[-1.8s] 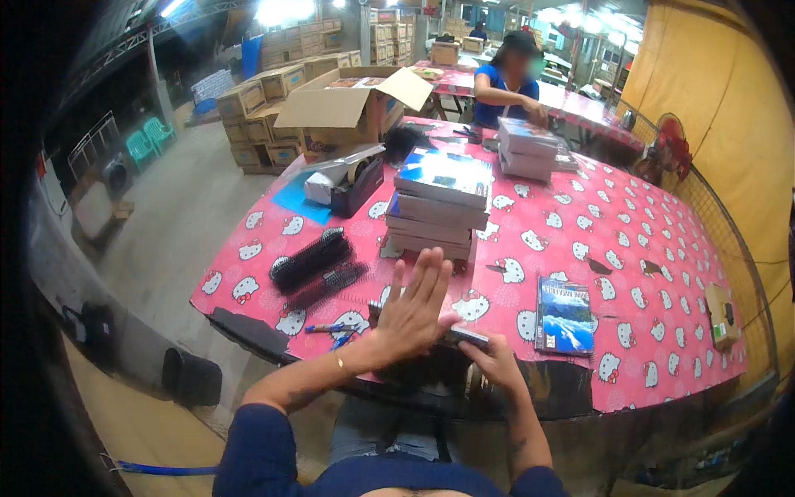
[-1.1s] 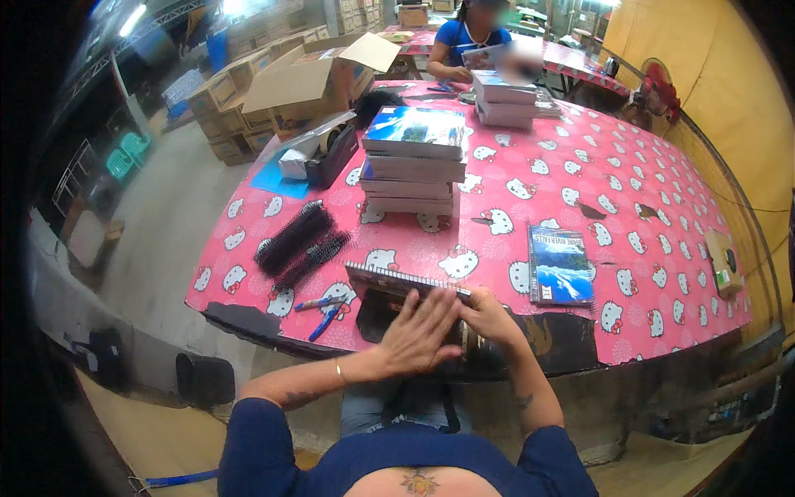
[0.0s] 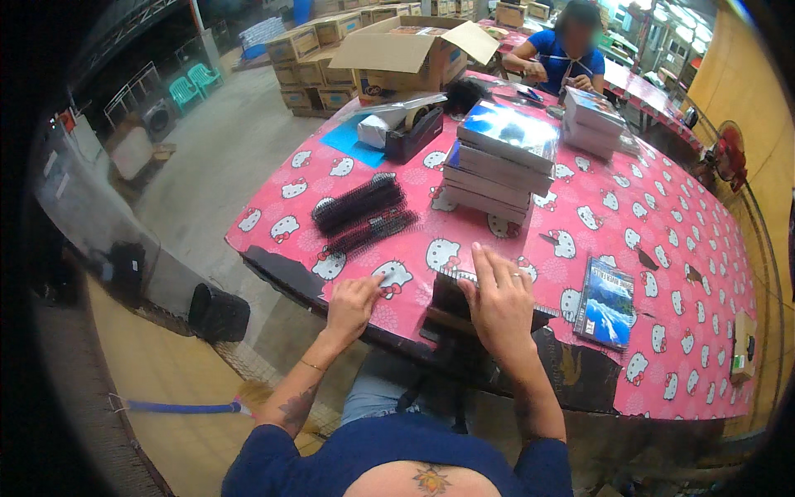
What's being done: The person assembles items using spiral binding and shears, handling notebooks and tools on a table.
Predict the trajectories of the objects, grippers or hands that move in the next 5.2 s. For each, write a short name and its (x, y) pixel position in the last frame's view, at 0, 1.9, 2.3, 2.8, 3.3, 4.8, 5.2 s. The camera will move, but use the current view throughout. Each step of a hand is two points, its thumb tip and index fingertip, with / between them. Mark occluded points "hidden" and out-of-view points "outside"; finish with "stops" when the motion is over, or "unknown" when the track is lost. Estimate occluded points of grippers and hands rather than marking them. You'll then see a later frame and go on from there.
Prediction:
blue-handled cutting pliers: (373, 287) (395, 298) (388, 298) (377, 298) stops
notebook with blue waterfall cover: (487, 301) (607, 306) (615, 309) (610, 304) stops
notebook with blue waterfall cover: (509, 133) (509, 133) (509, 133) (509, 133) (509, 133) (544, 152) (562, 298)
black spiral binding coil: (491, 288) (582, 297) (591, 299) (585, 298) stops
left hand: (380, 296)/(378, 276) (384, 267)/(386, 255) (546, 315)/(558, 303) (594, 430)/(591, 427) (502, 241)/(505, 239) (512, 154)/(520, 145) (538, 276)/(565, 259)
right hand: (463, 279)/(474, 252) (586, 305)/(578, 297) (600, 272)/(604, 254) (653, 219)/(654, 208) (496, 286)/(493, 269) (534, 297)/(576, 268) (549, 323)/(559, 306)

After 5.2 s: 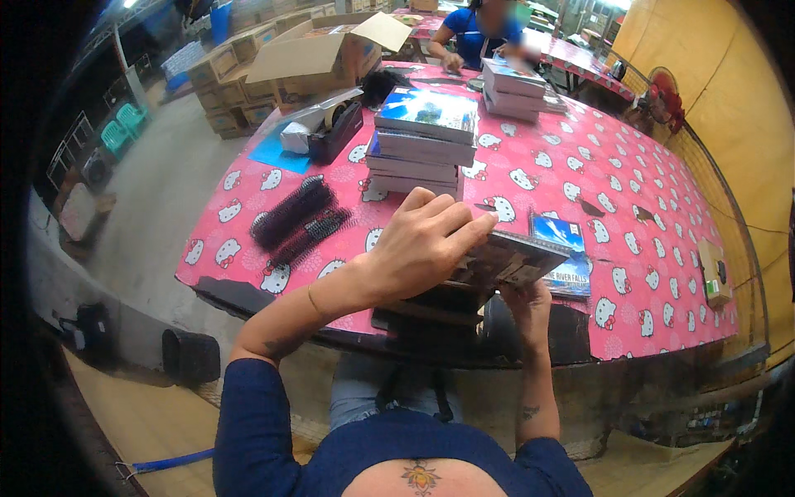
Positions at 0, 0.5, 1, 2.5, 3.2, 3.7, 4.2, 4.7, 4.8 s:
notebook with blue waterfall cover: (503, 257) (441, 282) (444, 282) (443, 288) (443, 285) (437, 286) (444, 284) stops
black spiral binding coil: hidden hidden hidden (341, 263) (342, 269) (341, 281) (339, 266) (339, 259) (343, 261)
left hand: (471, 240)/(494, 218) (412, 268)/(405, 235) (327, 226)/(322, 221) (376, 265)/(373, 259) (384, 274)/(381, 263) (380, 293)/(384, 291) (382, 275)/(381, 264) (384, 263)/(381, 251) (387, 265)/(385, 251)
right hand: (501, 286)/(506, 268) (467, 291)/(486, 256) (482, 287)/(509, 253) (398, 269)/(399, 258) (397, 268)/(396, 253) (395, 300)/(386, 280) (404, 269)/(403, 253) (402, 271)/(401, 259) (403, 272)/(401, 260)

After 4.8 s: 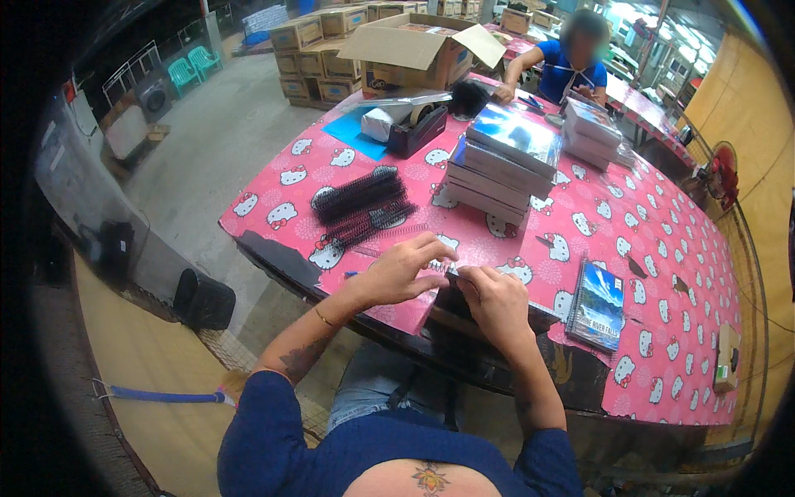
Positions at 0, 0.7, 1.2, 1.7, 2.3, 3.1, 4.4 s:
notebook with blue waterfall cover: (499, 304) (499, 302) (498, 301) (499, 306) (505, 303) (504, 309) (470, 295)
black spiral binding coil: (407, 257) (418, 254) (424, 252) (434, 261) (450, 263) (496, 286) (462, 279)
left hand: (449, 273)/(451, 259) (446, 278)/(456, 263) (466, 287)/(463, 247) (467, 322)/(464, 270) (482, 309)/(480, 254) (490, 317)/(491, 269) (486, 347)/(500, 294)
right hand: (461, 284)/(463, 272) (466, 283)/(471, 276) (477, 283)/(479, 277) (499, 302)/(497, 282) (498, 297)/(496, 282) (518, 313)/(541, 284) (492, 320)/(492, 299)

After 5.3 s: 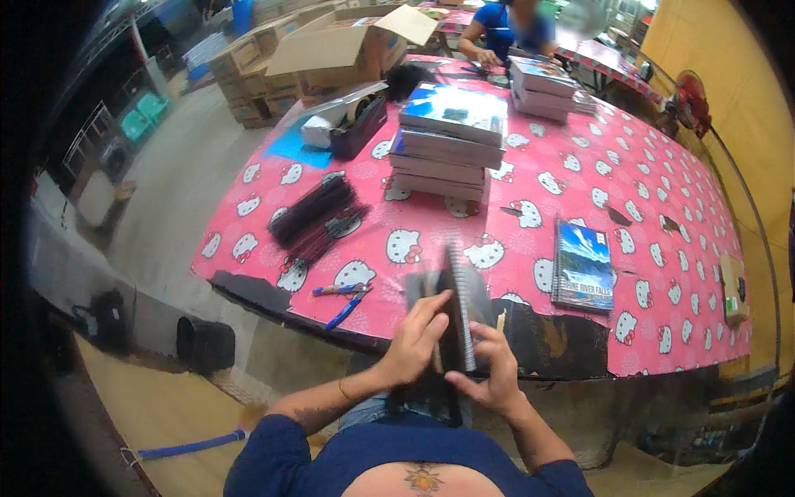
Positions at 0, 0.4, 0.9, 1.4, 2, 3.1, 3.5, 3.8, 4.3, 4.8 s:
blue-handled cutting pliers: (347, 298) (350, 296) (380, 300) (369, 282) (350, 295) (325, 319) stops
notebook with blue waterfall cover: (457, 304) (455, 283) (452, 288) (460, 281) (578, 264) (588, 265) stops
notebook with blue waterfall cover: (455, 111) (455, 111) (455, 111) (455, 111) (455, 111) (454, 106) (507, 212) (511, 229) (507, 236) (483, 271)
notebook with blue cover and plain back: hidden hidden hidden hidden hidden hidden (503, 234) (506, 253) (499, 255) (477, 282)
black spiral binding coil: (462, 304) (457, 268) (454, 268) (463, 268) (553, 260) (561, 259) stops
left hand: (441, 315)/(447, 294) (352, 301)/(352, 280) (372, 287)/(394, 289) (374, 289)/(380, 268) (344, 274)/(340, 257) (444, 121)/(449, 109) (502, 211)/(514, 195) (510, 242)/(524, 224) (501, 252)/(520, 231) (474, 281)/(490, 260)
right hand: (451, 361)/(468, 342) (415, 306)/(407, 280) (416, 265)/(414, 251) (429, 273)/(428, 251) (597, 261)/(617, 258) (527, 249)/(540, 228) (523, 263)/(533, 241) (522, 277)/(532, 254) (515, 285)/(523, 269) (512, 288)/(520, 274)

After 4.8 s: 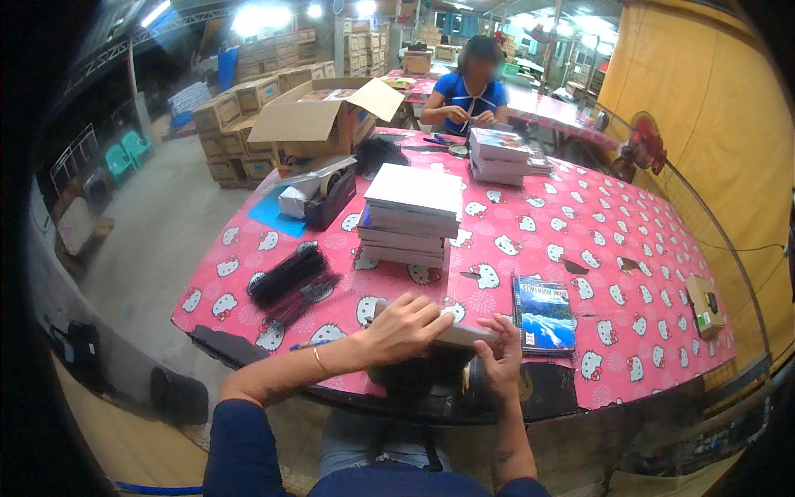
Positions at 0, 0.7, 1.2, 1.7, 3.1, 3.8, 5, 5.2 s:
notebook with blue waterfall cover: (447, 329) (421, 337) (428, 339) (422, 340) (437, 350) (443, 349) (438, 345) (438, 344)
notebook with blue cover and plain back: (441, 338) (407, 249) (428, 195) (422, 193) stops
black spiral binding coil: hidden hidden hidden hidden (342, 323) (344, 318) (349, 315) (356, 313)
left hand: (439, 338)/(452, 318) (372, 230)/(374, 214) (445, 242)/(443, 209) (378, 336)/(369, 315) (381, 335)/(380, 322) (383, 335)/(381, 319) (391, 329)/(385, 319) (397, 332)/(388, 318)
right hand: (474, 342)/(481, 330) (467, 340)/(469, 332) (456, 349)/(487, 321) (444, 350)/(466, 326) (395, 329)/(395, 319) (391, 335)/(393, 324) (410, 331)/(411, 324) (410, 332)/(412, 325)

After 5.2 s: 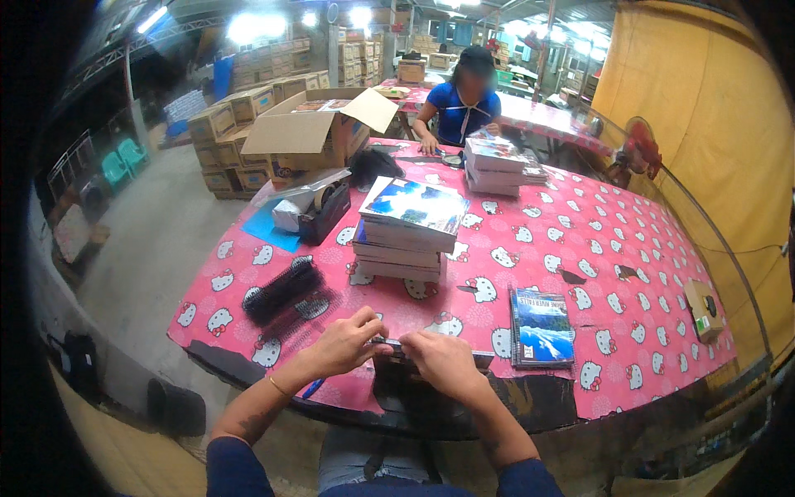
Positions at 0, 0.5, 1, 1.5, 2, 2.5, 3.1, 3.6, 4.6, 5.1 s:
blue-handled cutting pliers: (313, 386) (313, 386) (313, 386) (313, 386) (313, 386) (313, 386) (313, 386) (313, 386) (313, 386) (316, 367)
notebook with blue waterfall cover: (435, 360) (429, 361) (428, 366) (426, 363) (412, 360) (408, 363) (407, 363) (402, 358) (430, 368) (428, 367)
black spiral binding coil: (352, 331) (357, 337) (373, 345) (380, 343) (378, 343) (383, 346) (382, 346) (398, 346) (435, 369) (432, 353)
left hand: (393, 350)/(383, 335) (407, 383)/(383, 336) (419, 399)/(395, 349) (424, 398)/(405, 349) (422, 397)/(404, 350) (421, 405)/(413, 361) (434, 386)/(426, 334) (441, 389)/(436, 340) (393, 369)/(409, 368) (319, 375)/(310, 355)
right hand: (406, 349)/(408, 342) (404, 348)/(409, 342) (434, 360)/(428, 344) (429, 361)/(424, 345) (438, 367)/(444, 329) (434, 365)/(436, 353) (438, 373)/(441, 361) (436, 373)/(430, 360) (403, 418)/(402, 399) (379, 349)/(378, 331)

